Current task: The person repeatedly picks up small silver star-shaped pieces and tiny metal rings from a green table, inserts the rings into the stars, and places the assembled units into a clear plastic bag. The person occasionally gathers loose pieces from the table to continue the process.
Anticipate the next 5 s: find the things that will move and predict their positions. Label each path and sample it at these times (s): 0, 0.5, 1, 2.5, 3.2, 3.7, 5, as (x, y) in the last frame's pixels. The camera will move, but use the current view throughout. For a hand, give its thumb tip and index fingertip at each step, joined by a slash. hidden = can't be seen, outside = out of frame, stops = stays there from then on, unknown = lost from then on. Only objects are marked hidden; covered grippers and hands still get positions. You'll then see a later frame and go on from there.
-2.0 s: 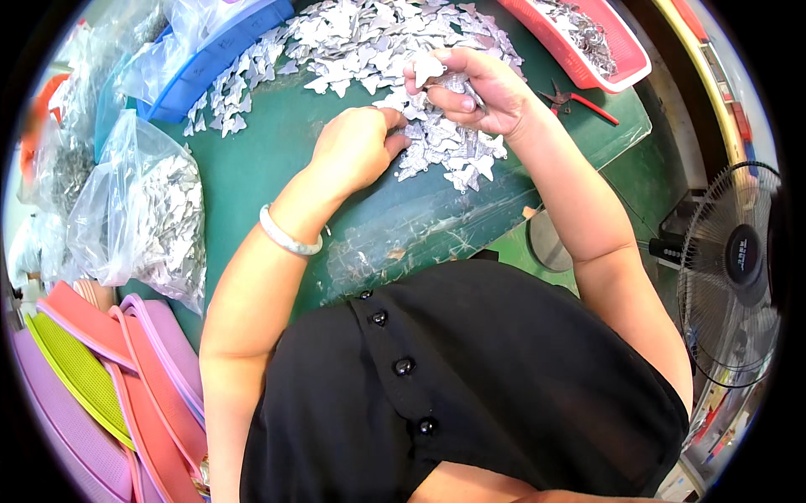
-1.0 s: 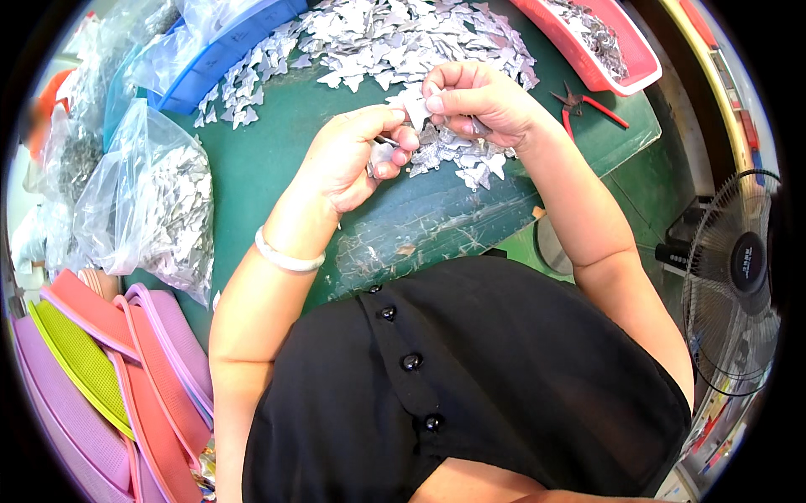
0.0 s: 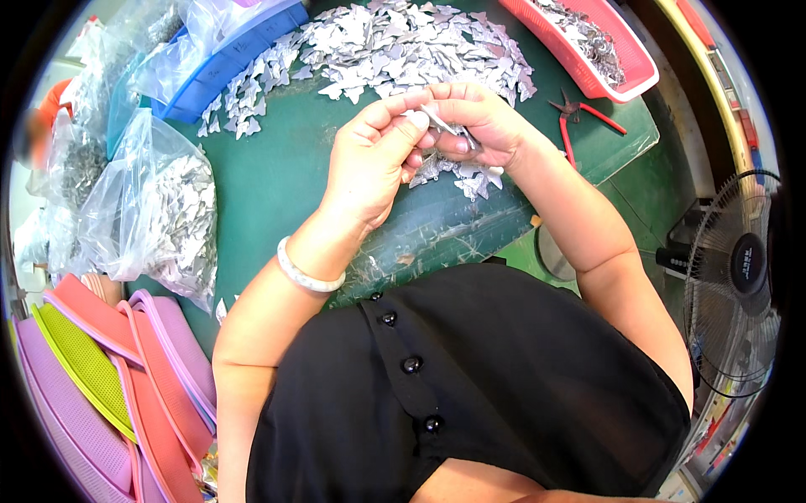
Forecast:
silver butterfly-shaped piece: (432, 118) (434, 124) (408, 112) (410, 112) (408, 118) (407, 117) hidden
bunch of silver metal pieces: (467, 137) (468, 135) (467, 138) (468, 138) hidden hidden (377, 152)
left hand: (424, 116)/(429, 106) (425, 137)/(427, 114) (398, 115)/(404, 105) (391, 117)/(408, 104) (395, 126)/(402, 111) (394, 125)/(401, 114) (375, 125)/(406, 118)
right hand: (428, 108)/(425, 117) (428, 101)/(421, 101) (429, 109)/(414, 105) (430, 107)/(423, 106) (429, 120)/(421, 105) (427, 123)/(421, 110) (376, 161)/(370, 147)

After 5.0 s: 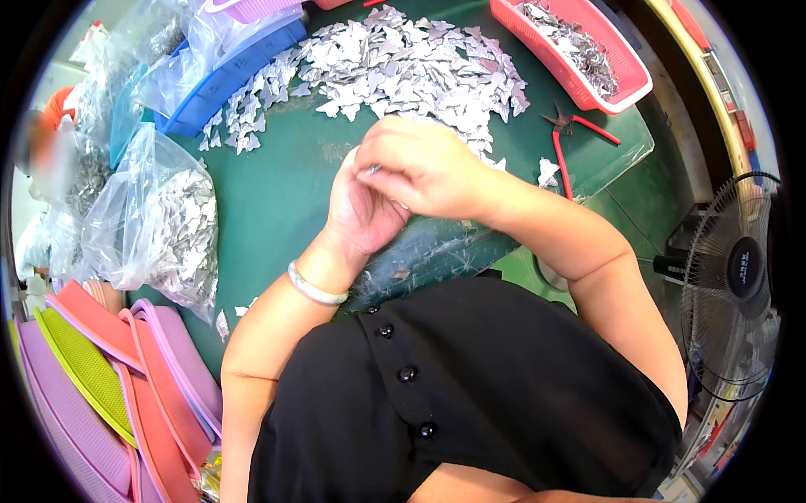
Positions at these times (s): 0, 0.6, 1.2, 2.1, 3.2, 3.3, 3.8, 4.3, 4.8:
bunch of silver metal pieces: (373, 170) (130, 179) hidden hidden hidden hidden hidden hidden hidden
silver butterfly-shaped piece: hidden hidden hidden hidden (409, 185) (403, 185) (382, 187) (360, 186) hidden
left hand: (371, 143)/(401, 136) (104, 168)/(121, 139) (139, 221)/(143, 209) (403, 205)/(402, 174) (409, 192)/(402, 181) (410, 196)/(400, 184) (366, 155)/(397, 160) (320, 141)/(381, 145) (396, 200)/(382, 177)
right hand: (372, 179)/(365, 166) (490, 116)/(484, 97) (555, 185)/(546, 154) (538, 144)/(538, 127) (504, 159)/(489, 147) (508, 158)/(494, 150) (510, 162)/(497, 127) (511, 160)/(496, 135) (457, 180)/(478, 173)

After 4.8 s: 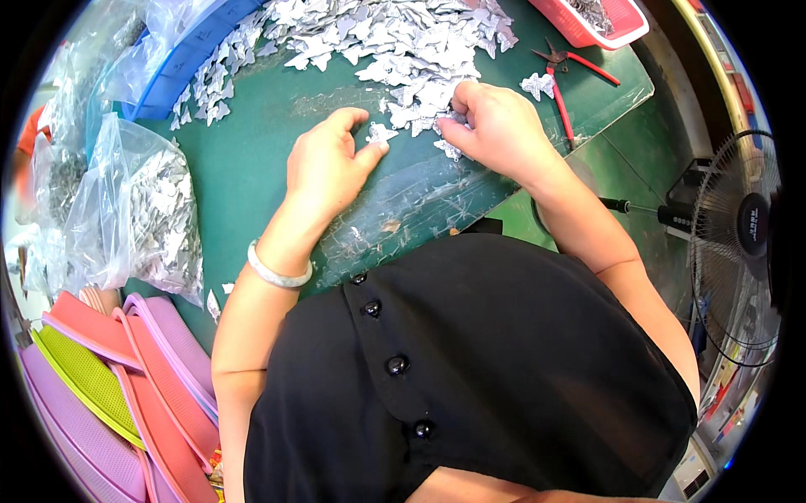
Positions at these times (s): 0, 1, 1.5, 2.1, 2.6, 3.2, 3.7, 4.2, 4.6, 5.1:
silver butterfly-shaped piece: (380, 133) (405, 138) (403, 142) (400, 160) (374, 213) hidden hidden hidden hidden hidden
bunch of silver metal pieces: hidden hidden hidden hidden hidden (539, 80) (559, 99) (540, 106) hidden hidden
left hand: (379, 148)/(362, 126) (407, 155)/(392, 125) (399, 141)/(404, 143) (396, 156)/(399, 162) (363, 225)/(346, 213) (485, 170)/(470, 142) (454, 102)/(448, 89) (425, 161)/(429, 136) (467, 166)/(453, 140) (474, 143)/(473, 111)
right hand: (444, 121)/(466, 113) (427, 137)/(424, 144) (419, 140)/(419, 151) (415, 160)/(421, 169) (407, 127)/(415, 117) (535, 54)/(526, 55) (547, 66)/(540, 70) (550, 68)/(527, 69) (499, 135)/(489, 116) (492, 114)/(488, 112)

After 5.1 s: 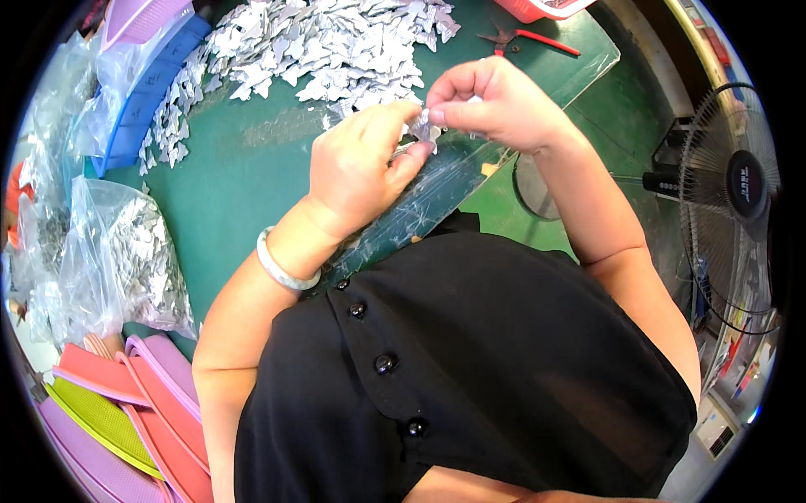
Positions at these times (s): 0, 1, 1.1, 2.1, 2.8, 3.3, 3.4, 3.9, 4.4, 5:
bunch of silver metal pieces: hidden hidden hidden (490, 96) (480, 98) (473, 100) (486, 115) (471, 106) (458, 106) (443, 106)
bunch of silver metal pieces: hidden hidden hidden (344, 167) hidden hidden hidden (328, 165) (324, 161) (319, 157)
left hand: (421, 147)/(414, 113) (393, 181)/(394, 150) (394, 180)/(394, 150) (350, 142)/(368, 139) (395, 144)/(389, 132) (370, 117)/(377, 133) (363, 117)/(368, 136) (326, 121)/(334, 143) (364, 147)/(347, 129) (362, 151)/(344, 146)
right hand: (434, 113)/(431, 111) (447, 142)/(422, 124) (446, 143)/(423, 126) (485, 76)/(470, 83) (448, 123)/(442, 107) (449, 114)/(456, 112) (456, 99)/(460, 100) (444, 86)/(438, 88) (410, 120)/(417, 98) (419, 124)/(429, 119)

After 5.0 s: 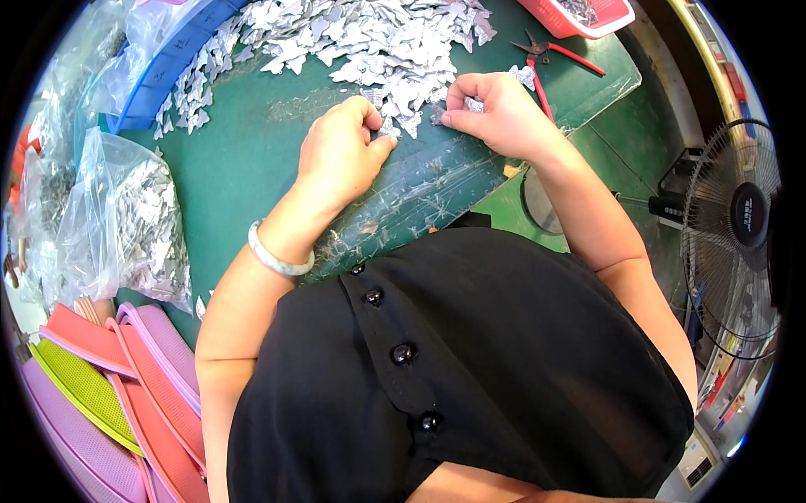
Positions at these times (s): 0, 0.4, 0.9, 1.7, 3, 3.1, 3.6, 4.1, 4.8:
bunch of silver metal pieces: (474, 106) (502, 84) (492, 96) (477, 114) hidden hidden hidden hidden hidden
bunch of silver metal pieces: (348, 138) (345, 135) (327, 98) (324, 119) (81, 241) (52, 243) hidden hidden hidden
left hand: (388, 139)/(371, 132) (378, 139)/(362, 143) (354, 105)/(357, 76) (360, 118)/(354, 106) (55, 231)/(60, 216) (37, 237)/(43, 220) (202, 113)/(192, 98) (403, 116)/(383, 89) (394, 114)/(378, 87)
right hand: (448, 119)/(458, 116) (506, 67)/(492, 55) (436, 101)/(422, 82) (443, 84)/(441, 94) (430, 77)/(423, 48) (432, 78)/(423, 52) (424, 73)/(417, 46) (420, 74)/(421, 62) (415, 88)/(410, 81)

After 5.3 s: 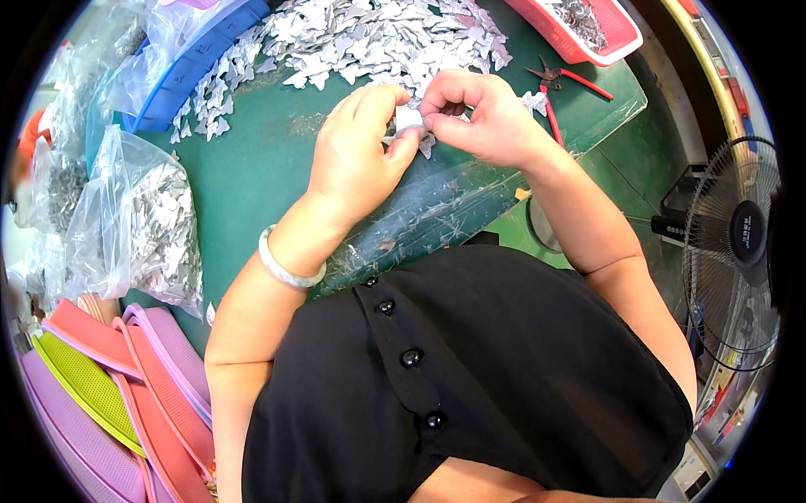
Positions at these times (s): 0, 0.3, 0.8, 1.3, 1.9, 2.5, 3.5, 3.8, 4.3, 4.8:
silver butterfly-shaped piece: (408, 119) (404, 119) (402, 116) (401, 116) (397, 117) (381, 108) (377, 128) (376, 128) hidden hidden
left hand: (412, 132)/(403, 100) (410, 130)/(398, 98) (406, 128)/(398, 96) (403, 129)/(395, 94) (400, 121)/(403, 107) (389, 121)/(372, 93) (390, 135)/(368, 106) (367, 134)/(370, 125) (410, 148)/(397, 122) (386, 112)/(396, 120)
right hand: (436, 122)/(432, 119) (431, 118)/(426, 117) (425, 116)/(420, 118) (422, 120)/(418, 120) (412, 111)/(397, 104) (411, 113)/(401, 109) (423, 99)/(411, 101) (453, 93)/(452, 74) (443, 79)/(442, 71) (454, 72)/(451, 76)

